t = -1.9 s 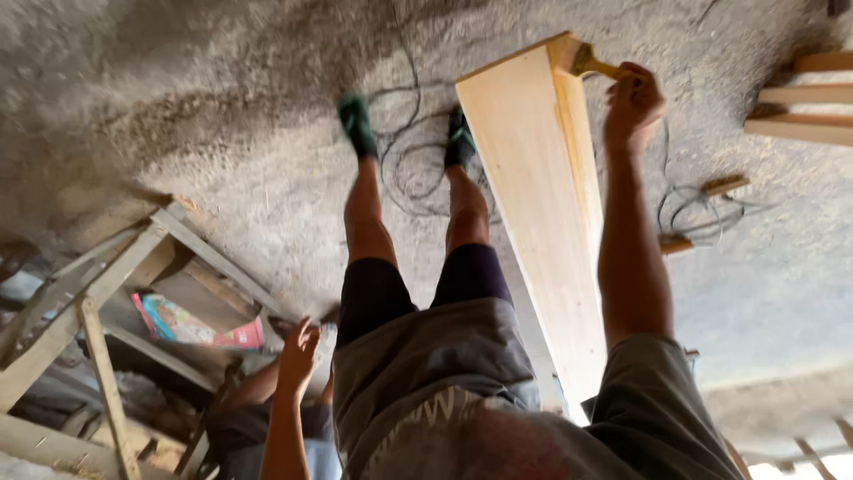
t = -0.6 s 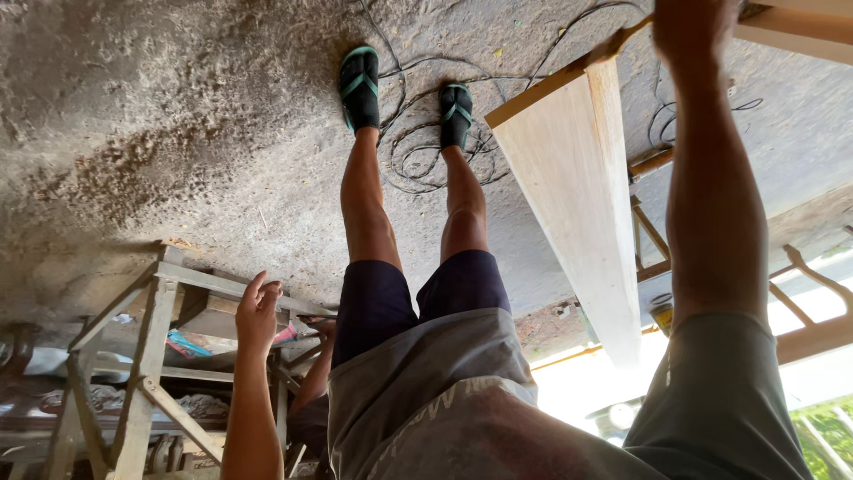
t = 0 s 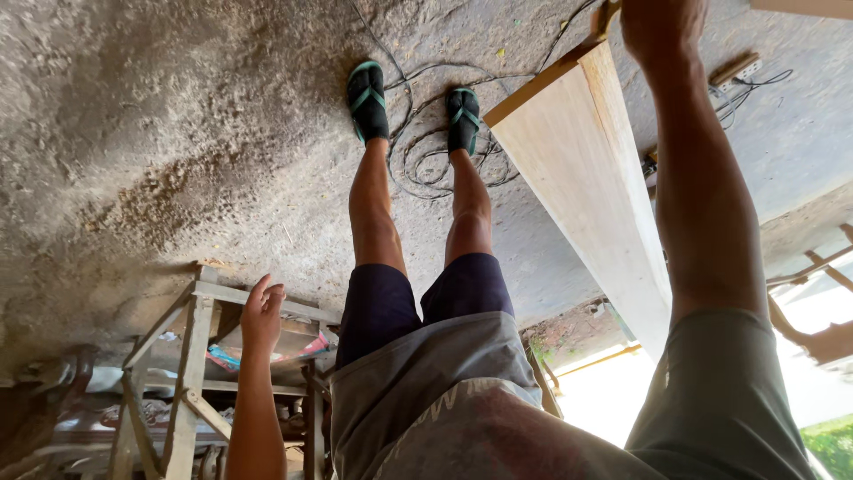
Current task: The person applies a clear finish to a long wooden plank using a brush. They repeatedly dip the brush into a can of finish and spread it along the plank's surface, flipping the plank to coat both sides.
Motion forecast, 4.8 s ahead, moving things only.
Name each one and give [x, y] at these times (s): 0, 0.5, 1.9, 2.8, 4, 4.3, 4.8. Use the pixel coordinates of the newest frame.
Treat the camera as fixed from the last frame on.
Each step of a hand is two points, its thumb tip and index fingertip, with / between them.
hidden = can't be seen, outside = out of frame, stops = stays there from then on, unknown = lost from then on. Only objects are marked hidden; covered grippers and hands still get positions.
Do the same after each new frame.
yellow-handled paintbrush: [602, 20] hidden [490, 391] [609, 437] [726, 330] [719, 325] [705, 346]
left hand: [278, 289]/[269, 275] [266, 282]/[255, 269] [458, 292]/[455, 274] [643, 309]/[637, 304] [607, 398]/[601, 383] [593, 409]/[584, 395] [583, 372]/[579, 357]
right hand: outside [652, 6]/[640, 16] [482, 412]/[485, 404] [598, 452]/[599, 446] [726, 334]/[729, 330] [718, 330]/[720, 327] [699, 361]/[700, 356]

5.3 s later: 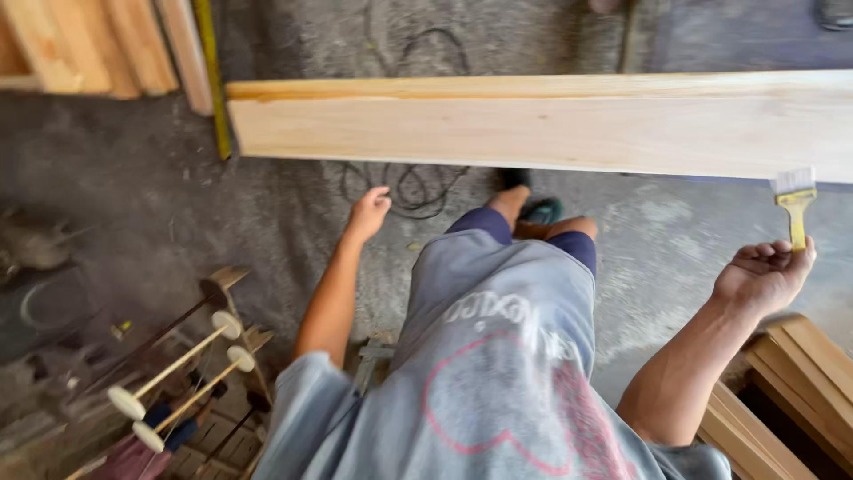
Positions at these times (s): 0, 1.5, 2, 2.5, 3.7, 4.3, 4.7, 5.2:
yellow-handled paintbrush: [796, 204] [260, 170] [267, 169] [253, 164] [349, 174] [349, 177] [379, 175] [418, 178]
right hand: [816, 252]/[799, 245] [265, 188]/[271, 180] [268, 189]/[277, 181] [260, 185]/[265, 176] [345, 194]/[350, 187] [356, 192]/[359, 184] [376, 192]/[383, 185] [408, 194]/[414, 185]

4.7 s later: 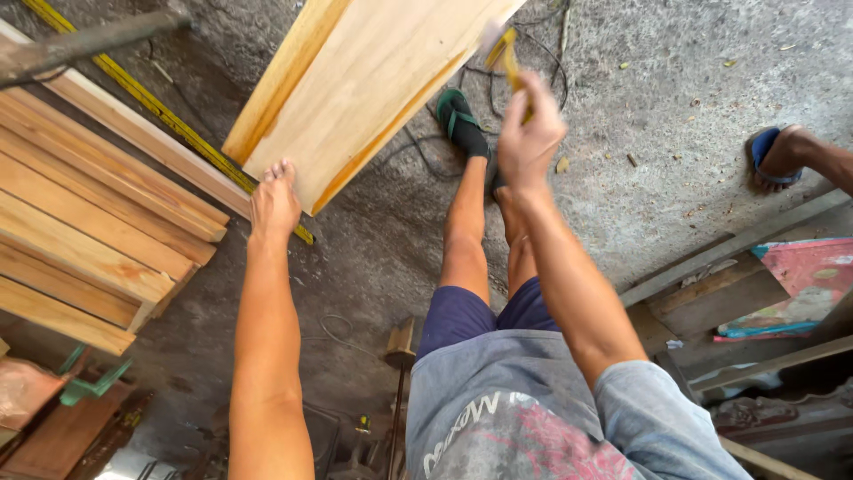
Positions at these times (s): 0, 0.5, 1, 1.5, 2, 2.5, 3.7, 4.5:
yellow-handled paintbrush: [507, 56] outside outside [561, 43] outside hidden hidden hidden
left hand: [288, 181]/[286, 153] [284, 184]/[285, 159] [288, 186]/[289, 157] [283, 184]/[288, 158] [491, 78]/[472, 79] outside outside outside
right hand: [524, 89]/[526, 67] [587, 34]/[584, 10] [622, 4]/outside [591, 77]/[589, 60] outside unknown

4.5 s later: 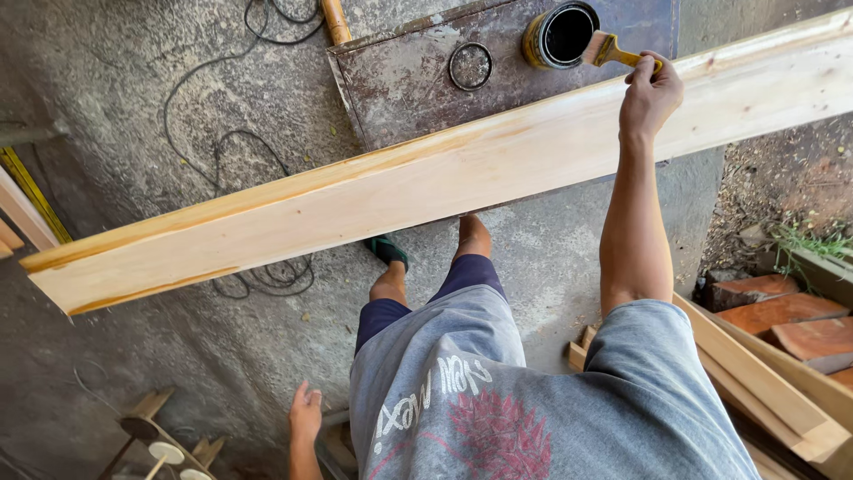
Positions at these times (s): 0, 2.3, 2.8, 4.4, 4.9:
yellow-handled paintbrush: [613, 53] [370, 283] [305, 273] [279, 277] [327, 268]
left hand: [320, 382]/[305, 371] [286, 226]/[306, 222] [229, 235]/[249, 223] [245, 223]/[248, 221] [232, 227]/[245, 223]
right hand: [649, 54]/[640, 50] [366, 276]/[365, 273] [309, 290]/[312, 282] [281, 290]/[283, 284] [329, 279]/[329, 274]

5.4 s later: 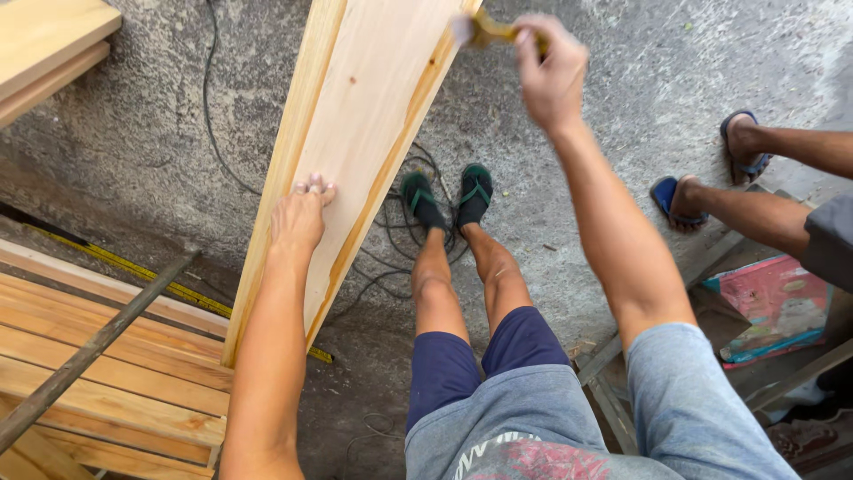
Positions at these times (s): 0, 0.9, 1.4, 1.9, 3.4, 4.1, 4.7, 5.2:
yellow-handled paintbrush: [490, 29] outside outside outside hidden hidden outside hidden
left hand: [313, 200]/[335, 185] outside outside outside outside unknown
right hand: [525, 38]/[519, 34] outside outside outside unknown

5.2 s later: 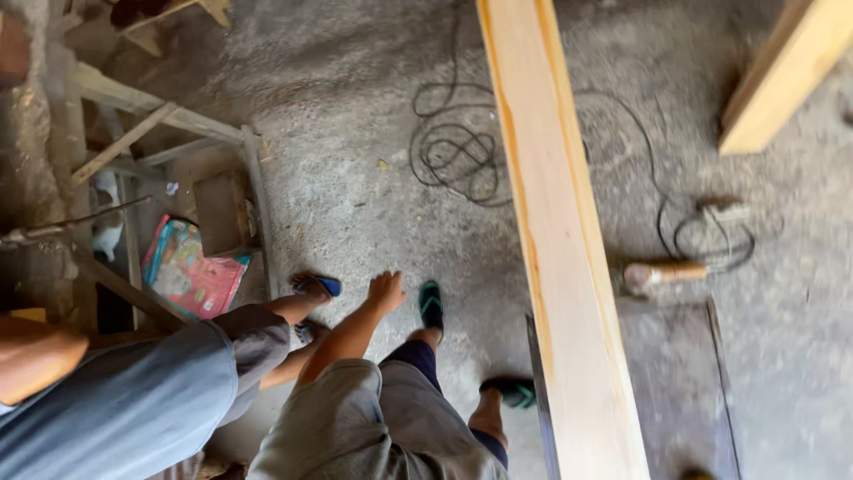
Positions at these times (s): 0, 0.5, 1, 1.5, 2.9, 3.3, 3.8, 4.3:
left hand: [410, 292]/[403, 268] [351, 208]/[344, 188] [308, 146]/[291, 142] [303, 39]/[287, 51] outside outside outside outside
right hand: [641, 419]/[643, 429] [511, 247]/[520, 257] [495, 34]/[494, 33] outside outside outside outside outside

